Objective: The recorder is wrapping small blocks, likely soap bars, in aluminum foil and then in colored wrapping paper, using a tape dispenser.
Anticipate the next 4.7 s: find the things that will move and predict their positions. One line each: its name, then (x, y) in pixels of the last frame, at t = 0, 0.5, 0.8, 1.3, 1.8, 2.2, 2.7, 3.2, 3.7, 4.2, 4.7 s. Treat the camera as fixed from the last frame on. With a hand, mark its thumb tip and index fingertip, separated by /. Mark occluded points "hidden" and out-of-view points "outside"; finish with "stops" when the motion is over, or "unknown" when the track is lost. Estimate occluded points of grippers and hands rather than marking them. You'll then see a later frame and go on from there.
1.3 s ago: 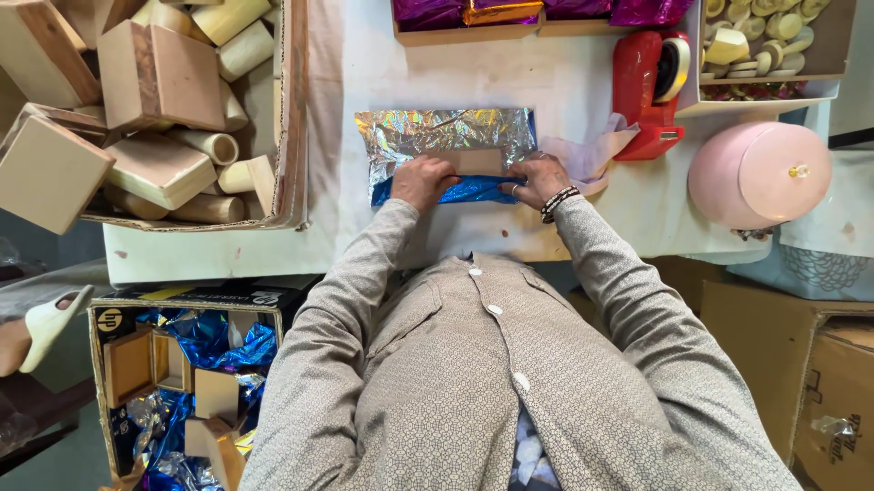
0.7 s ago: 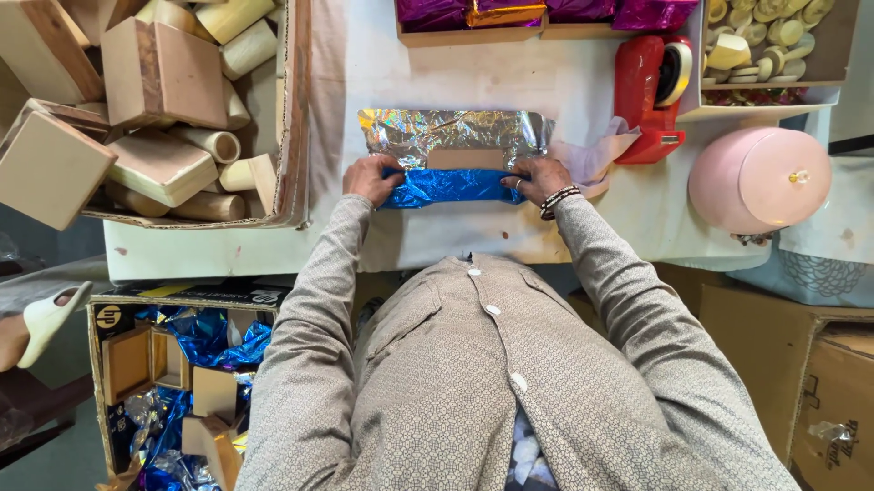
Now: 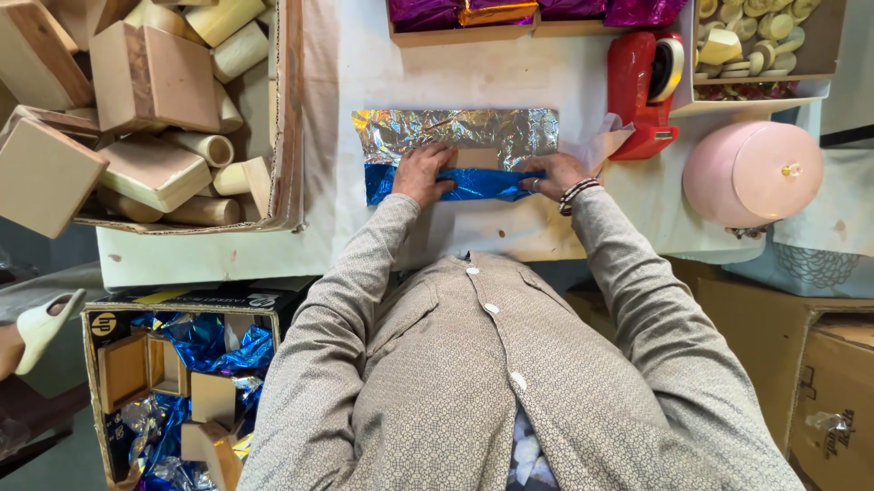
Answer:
blue and silver foil wrapping sheet: (459, 157) (454, 161) (454, 162) (455, 160) (458, 171) (459, 179) stops
left hand: (454, 189)/(454, 148) (450, 195)/(449, 156) (449, 193)/(449, 156) (457, 134)/(451, 88) (462, 157)/(462, 160) (462, 170)/(462, 174) (446, 200)/(446, 162) (441, 183)/(439, 159) (455, 184)/(457, 181) stops
right hand: (523, 186)/(528, 175) (524, 166)/(523, 162) (476, 201)/(470, 183) (477, 200)/(471, 184) (479, 200)/(472, 183) (483, 197)/(474, 148) (479, 200)/(483, 167) (479, 199)/(484, 167) (477, 195)/(482, 168) (492, 177)/(487, 170) (489, 188)/(475, 179)

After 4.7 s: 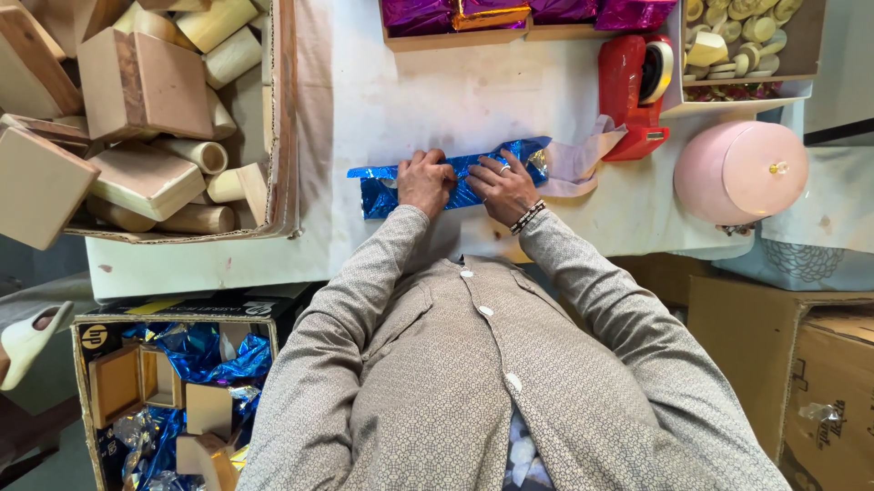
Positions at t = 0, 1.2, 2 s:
left hand: (450, 186)/(454, 182) (455, 192)/(460, 163) (460, 186)/(461, 164)

